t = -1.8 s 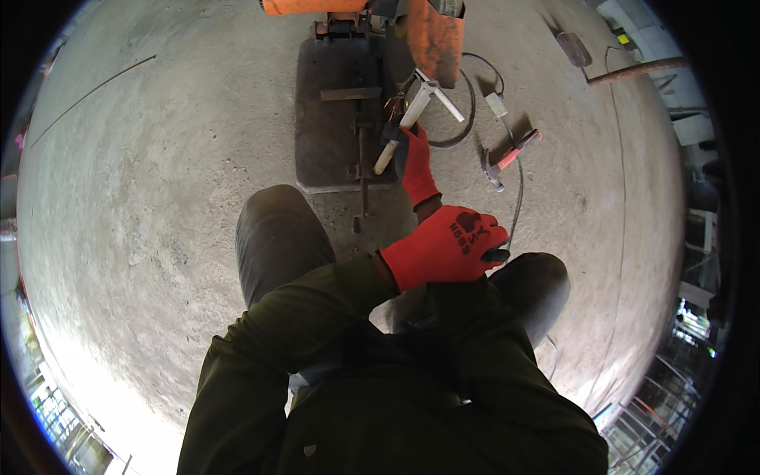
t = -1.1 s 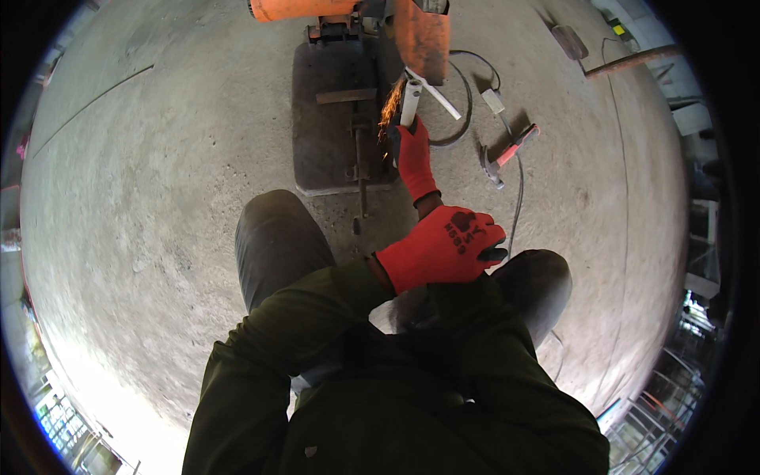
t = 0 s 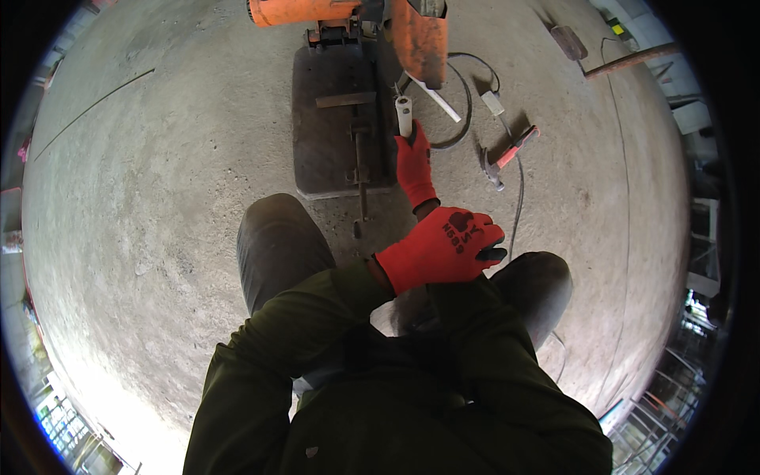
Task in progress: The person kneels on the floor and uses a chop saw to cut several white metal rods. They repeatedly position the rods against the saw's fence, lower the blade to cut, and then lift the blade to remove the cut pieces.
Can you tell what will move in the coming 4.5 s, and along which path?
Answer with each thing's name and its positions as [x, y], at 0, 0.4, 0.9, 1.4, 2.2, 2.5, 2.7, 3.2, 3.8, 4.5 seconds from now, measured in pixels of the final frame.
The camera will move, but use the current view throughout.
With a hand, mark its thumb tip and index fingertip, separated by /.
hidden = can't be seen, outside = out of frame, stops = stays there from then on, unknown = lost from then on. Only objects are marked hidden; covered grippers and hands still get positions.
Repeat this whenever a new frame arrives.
white rod with pointed metal spike: [405, 128] [395, 128] [366, 142] [356, 133] [374, 124] [373, 126] [369, 126] [360, 122] [348, 119] [337, 116]
right hand: [393, 135]/[408, 118] [379, 130]/[380, 125] [358, 126]/[358, 136] [364, 109]/[357, 125] [372, 112]/[373, 110] [371, 112]/[380, 109] [369, 112]/[372, 107] [364, 98]/[357, 113] [360, 95]/[348, 111] [359, 92]/[341, 105]

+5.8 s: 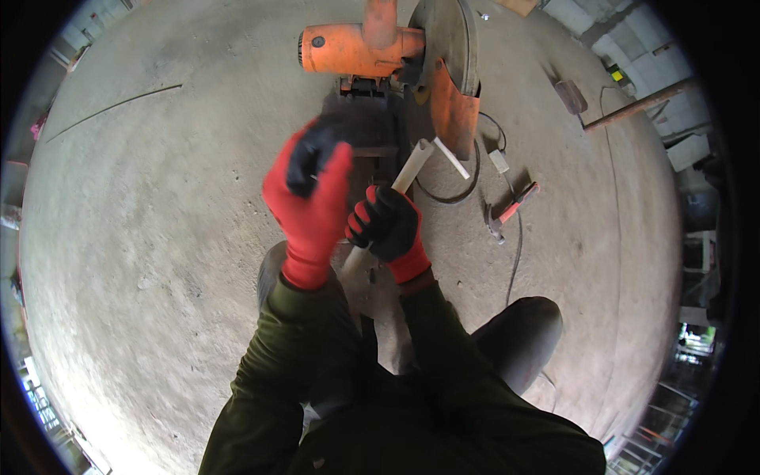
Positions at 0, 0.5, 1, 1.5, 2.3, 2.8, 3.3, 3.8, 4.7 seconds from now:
white rod with pointed metal spike: [391, 201] [387, 210] [379, 206] [408, 183] [464, 173] [462, 179] [455, 183] [452, 183] [447, 182]
left hand: [353, 153]/[341, 131] [386, 174]/[385, 161] [380, 166]/[375, 161] [396, 156]/[389, 153] [426, 168]/[419, 161] [434, 165]/[424, 162] [435, 166]/[425, 161] [437, 164]/[425, 157] [440, 173]/[418, 148]
right hand: [386, 185]/[386, 210] [389, 204]/[371, 230] [386, 186]/[361, 214] [407, 197]/[417, 193] [463, 182]/[477, 176] [462, 185]/[470, 179] [459, 188]/[461, 184] [451, 195]/[454, 181] [447, 196]/[443, 191]

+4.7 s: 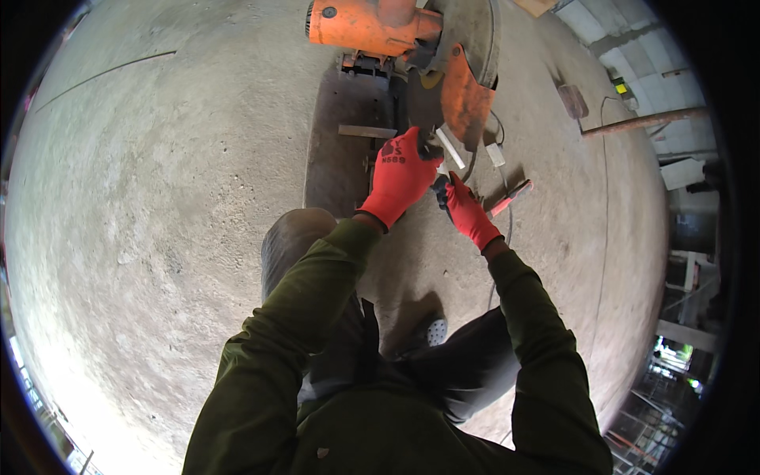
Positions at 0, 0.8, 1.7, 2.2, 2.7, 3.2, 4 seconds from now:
white rod with pointed metal spike: [444, 171] [444, 172] [445, 172] [435, 174] [431, 177] [431, 178] [458, 181]
left hand: [439, 162]/[418, 133] [440, 163]/[420, 135] [439, 157]/[425, 140] [439, 160]/[420, 131] [437, 159]/[422, 130] [433, 158]/[422, 130] [413, 153]/[405, 150]
right hand: [442, 185]/[437, 180] [446, 184]/[437, 180] [443, 183]/[432, 182] [434, 186]/[425, 178] [421, 196]/[418, 191] [415, 199]/[419, 193] [448, 189]/[467, 183]

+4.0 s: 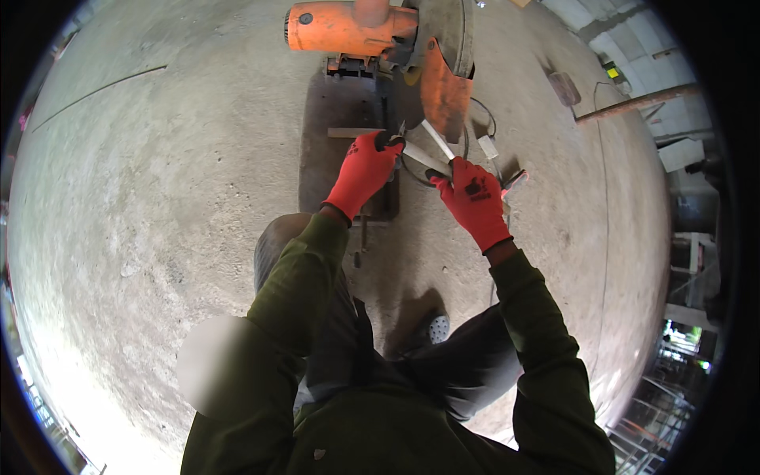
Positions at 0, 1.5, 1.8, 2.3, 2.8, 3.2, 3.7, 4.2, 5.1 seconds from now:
white rod with pointed metal spike: [446, 170] [461, 163] [461, 162] [462, 159] [460, 158] [452, 165] [452, 164] [448, 157] [453, 158]
left hand: [399, 145]/[392, 143] [407, 137]/[406, 144] [408, 138]/[407, 145] [411, 139]/[409, 146] [417, 140]/[411, 143] [417, 145]/[408, 141] [433, 150]/[421, 146] stops
right hand: [437, 179]/[456, 171] [447, 169]/[470, 161] [446, 169]/[472, 163] [449, 167]/[474, 164] [449, 168]/[471, 165] [447, 173]/[458, 169] [441, 170]/[454, 170] [438, 163]/[447, 162] [442, 161]/[452, 159]

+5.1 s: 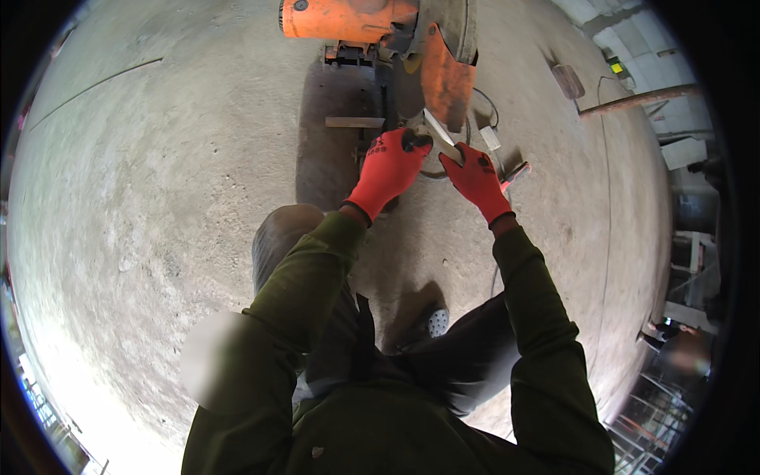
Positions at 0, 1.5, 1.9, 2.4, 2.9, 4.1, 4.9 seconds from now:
white rod with pointed metal spike: [455, 153] [456, 152] [457, 152] [459, 151] [459, 151] [471, 151] [452, 147]
right hand: [443, 156]/[454, 154] [443, 155]/[453, 149] [444, 155]/[451, 144] [447, 156]/[456, 146] [446, 155]/[452, 145] [462, 157]/[470, 152] [443, 150]/[447, 149]

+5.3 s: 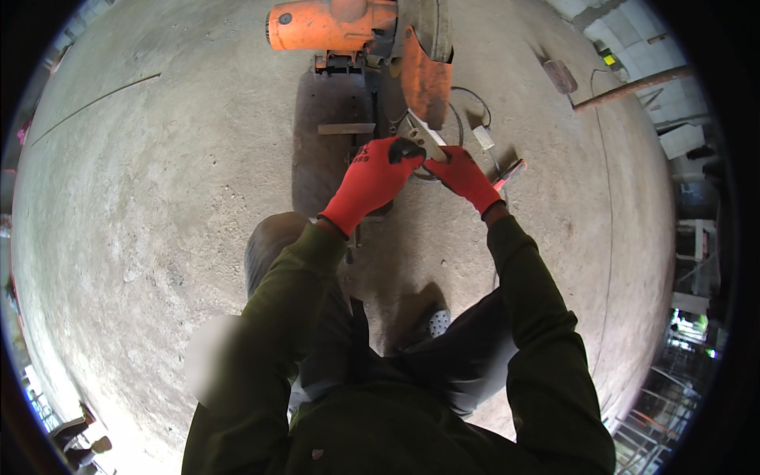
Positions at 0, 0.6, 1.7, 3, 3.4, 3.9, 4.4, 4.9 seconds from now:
white rod with pointed metal spike: [437, 153] [421, 156] [420, 172] [459, 147] [446, 135] [436, 133] [438, 133] [455, 137]
left hand: [417, 158]/[409, 153] [431, 264]/[414, 252] [427, 255]/[404, 249] [423, 252]/[403, 235] [412, 253]/[395, 236] [400, 246]/[387, 229] [408, 246]/[390, 232] [412, 248]/[402, 228]
right hand: [427, 161]/[433, 159] [402, 161]/[406, 170] [400, 173]/[409, 183] [448, 148]/[456, 142] [435, 138]/[443, 134] [426, 139]/[435, 131] [425, 136]/[432, 131] [442, 135]/[447, 137]

